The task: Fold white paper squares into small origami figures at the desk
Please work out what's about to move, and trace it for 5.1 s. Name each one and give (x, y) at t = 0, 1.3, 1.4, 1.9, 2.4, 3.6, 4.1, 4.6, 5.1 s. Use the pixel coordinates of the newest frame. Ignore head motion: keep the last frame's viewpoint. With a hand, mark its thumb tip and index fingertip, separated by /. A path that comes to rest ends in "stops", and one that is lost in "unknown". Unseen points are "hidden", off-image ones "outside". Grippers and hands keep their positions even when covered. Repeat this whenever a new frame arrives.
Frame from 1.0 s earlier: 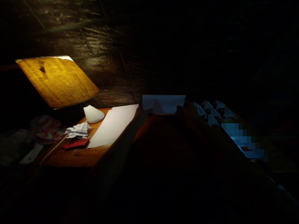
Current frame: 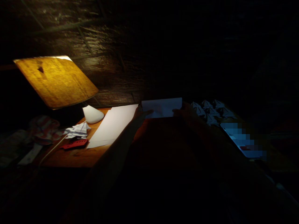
white paper sheet: (162, 108) (164, 119) (163, 120) (163, 121) stops
left hand: (155, 110)/(150, 105) (163, 119)/(163, 110) (165, 122)/(166, 113) (165, 122)/(165, 115) (165, 122)/(165, 114) (166, 122)/(170, 115) stops

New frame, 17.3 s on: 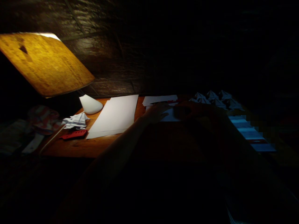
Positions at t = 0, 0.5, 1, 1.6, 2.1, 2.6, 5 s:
right hand: (182, 121)/(173, 108) (183, 121)/(173, 107) (183, 120)/(174, 107) (183, 119)/(174, 107) (184, 119)/(174, 107) (184, 120)/(174, 107) (165, 121)/(165, 112)

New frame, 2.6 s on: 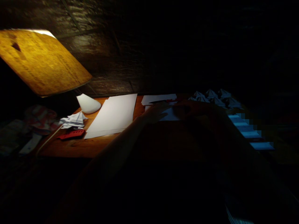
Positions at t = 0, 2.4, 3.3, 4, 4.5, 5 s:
right hand: (183, 119)/(173, 106) (164, 121)/(164, 111) unknown

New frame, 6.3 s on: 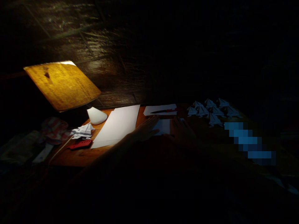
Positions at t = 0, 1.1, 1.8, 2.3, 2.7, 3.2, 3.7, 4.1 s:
left hand: (160, 131)/(161, 119) (167, 133)/(165, 121) (166, 132)/(165, 121) (166, 132)/(165, 121) (167, 132)/(165, 120) (166, 131)/(164, 120) (166, 129)/(164, 120) (159, 126)/(160, 120)
right hand: (165, 134)/(172, 120) (171, 130)/(171, 122) (167, 130)/(167, 120) (169, 130)/(167, 121) (169, 129)/(166, 121) (168, 129)/(165, 121) (167, 128)/(167, 120) (171, 126)/(171, 120)

